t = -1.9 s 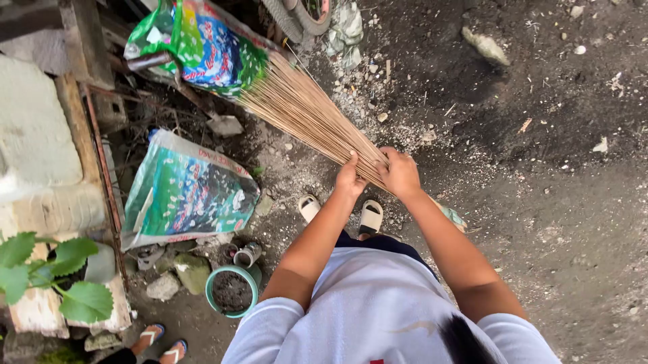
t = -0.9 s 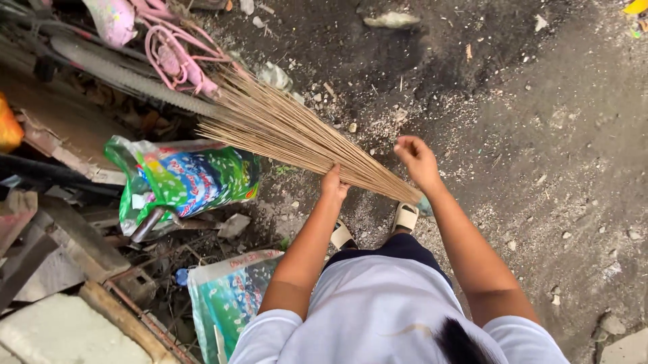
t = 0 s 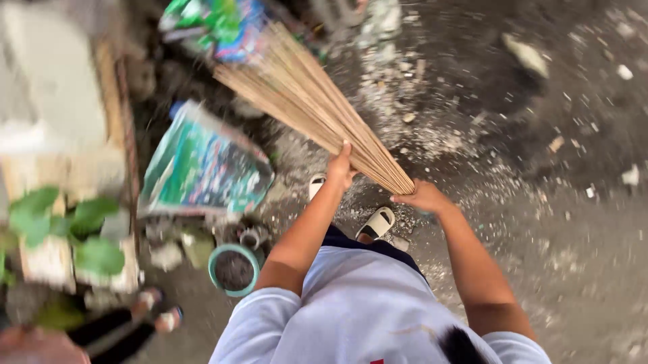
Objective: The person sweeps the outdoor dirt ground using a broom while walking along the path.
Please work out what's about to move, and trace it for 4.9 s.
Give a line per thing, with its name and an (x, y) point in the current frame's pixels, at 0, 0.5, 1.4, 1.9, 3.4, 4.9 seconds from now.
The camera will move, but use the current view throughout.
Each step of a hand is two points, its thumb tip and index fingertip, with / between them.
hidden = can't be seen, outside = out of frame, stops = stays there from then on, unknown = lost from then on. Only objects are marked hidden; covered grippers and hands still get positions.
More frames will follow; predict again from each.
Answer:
stick broom: (319, 123) (238, 158) (247, 153) (142, 186) (316, 217) (329, 251)
clear plastic container: hidden hidden hidden hidden (284, 247) (293, 215)
left hand: (347, 142)/(344, 141) (257, 167)/(261, 165) (270, 175)/(268, 175) (155, 186)/(169, 177) (313, 242)/(311, 240) (311, 314)/(311, 311)
right hand: (392, 201)/(406, 191) (318, 208)/(333, 192) (308, 208)/(325, 196) (196, 213)/(195, 181) (342, 234)/(350, 223) (346, 277)/(356, 278)

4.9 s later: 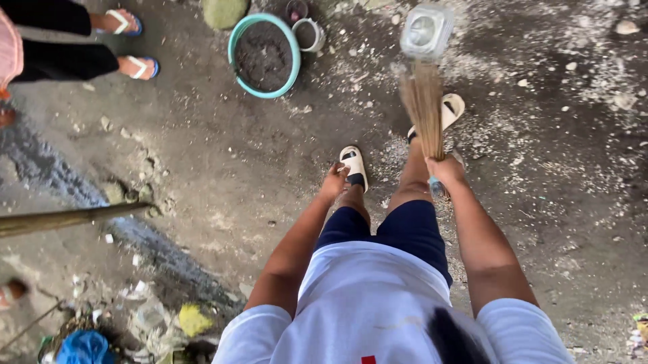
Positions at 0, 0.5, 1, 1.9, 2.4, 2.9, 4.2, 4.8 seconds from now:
stick broom: (426, 116) (527, 71) outside (398, 74) (303, 184) (268, 223) (236, 317) (235, 301)
clear plastic container: (426, 32) outside outside (292, 133) (250, 211) (221, 287) (227, 354) (236, 339)
left hand: (348, 168)/(345, 165) (400, 130)/(395, 127) (459, 84)/(451, 84) (375, 158)/(370, 156) (351, 229)/(353, 227) (316, 240)/(321, 234) (268, 292)/(273, 285) (279, 323)/(282, 316)
right hand: (425, 157)/(431, 166) (506, 126)/(502, 133) (561, 59)/(569, 66) (416, 106)/(422, 109) (324, 184)/(331, 185) (289, 219)/(295, 212) (235, 310)/(240, 302) (239, 296)/(237, 286)

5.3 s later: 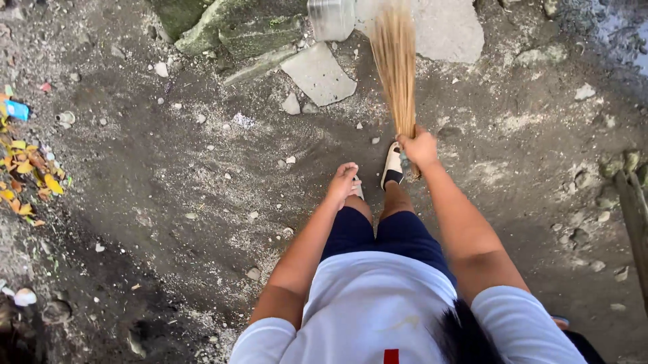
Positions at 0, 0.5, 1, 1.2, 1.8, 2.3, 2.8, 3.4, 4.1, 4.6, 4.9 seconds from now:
stick broom: (400, 81) (403, 45) outside outside outside outside outside outside outside outside outside
clear plastic container: (332, 17) outside outside outside outside outside outside outside outside outside outside
left hand: (356, 167)/(355, 165) (338, 139)/(339, 138) (339, 53)/(341, 56) (359, 11)/(359, 16) outside outside outside outside outside outside outside
right hand: (398, 138)/(410, 131) (400, 85)/(410, 87) (446, 13)/(458, 24) outside outside outside outside outside outside outside outside

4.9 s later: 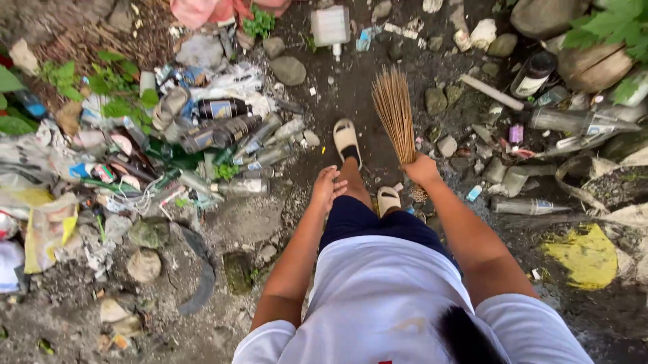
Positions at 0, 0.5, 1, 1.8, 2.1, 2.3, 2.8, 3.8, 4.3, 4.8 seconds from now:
stick broom: (399, 123) (392, 38) outside outside outside outside outside outside outside outside
clear plastic container: (330, 25) outside outside outside outside outside outside outside outside outside
left hand: (334, 171)/(335, 168) (308, 89)/(311, 91) (323, 3)/(323, 7) outside outside outside outside outside outside outside
right hand: (400, 169)/(413, 161) (387, 79)/(398, 81) (394, 13)/(405, 8) outside outside outside outside outside outside outside

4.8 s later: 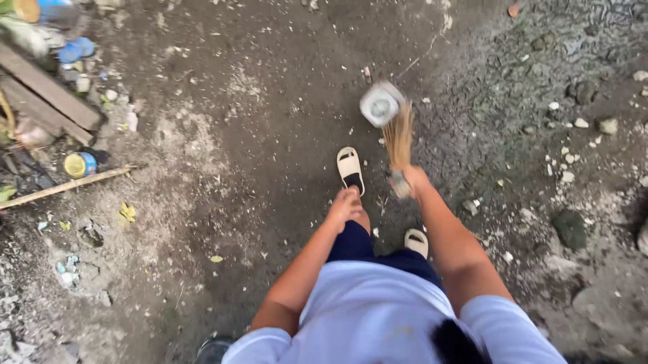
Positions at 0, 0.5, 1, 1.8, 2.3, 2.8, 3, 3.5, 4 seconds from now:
stick broom: (399, 147) (386, 5) outside outside outside outside outside outside outside
clear plastic container: (382, 104) outside outside outside outside outside hidden hidden hidden
left hand: (357, 193)/(358, 190) (311, 109)/(313, 110) outside outside outside outside outside outside outside
right hand: (396, 165)/(394, 169) (396, 45)/(381, 51) outside outside outside outside outside outside outside

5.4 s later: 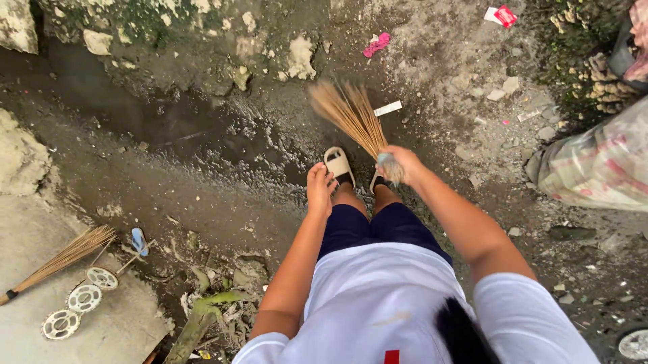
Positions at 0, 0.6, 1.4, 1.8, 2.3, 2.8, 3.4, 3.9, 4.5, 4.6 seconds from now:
stick broom: (361, 126) (374, 85) outside outside outside outside outside outside outside outside
left hand: (322, 168)/(322, 163) (304, 92)/(305, 90) outside outside outside outside outside outside outside outside
right hand: (383, 148)/(379, 151) (390, 103)/(385, 107) outside outside outside outside outside outside outside outside

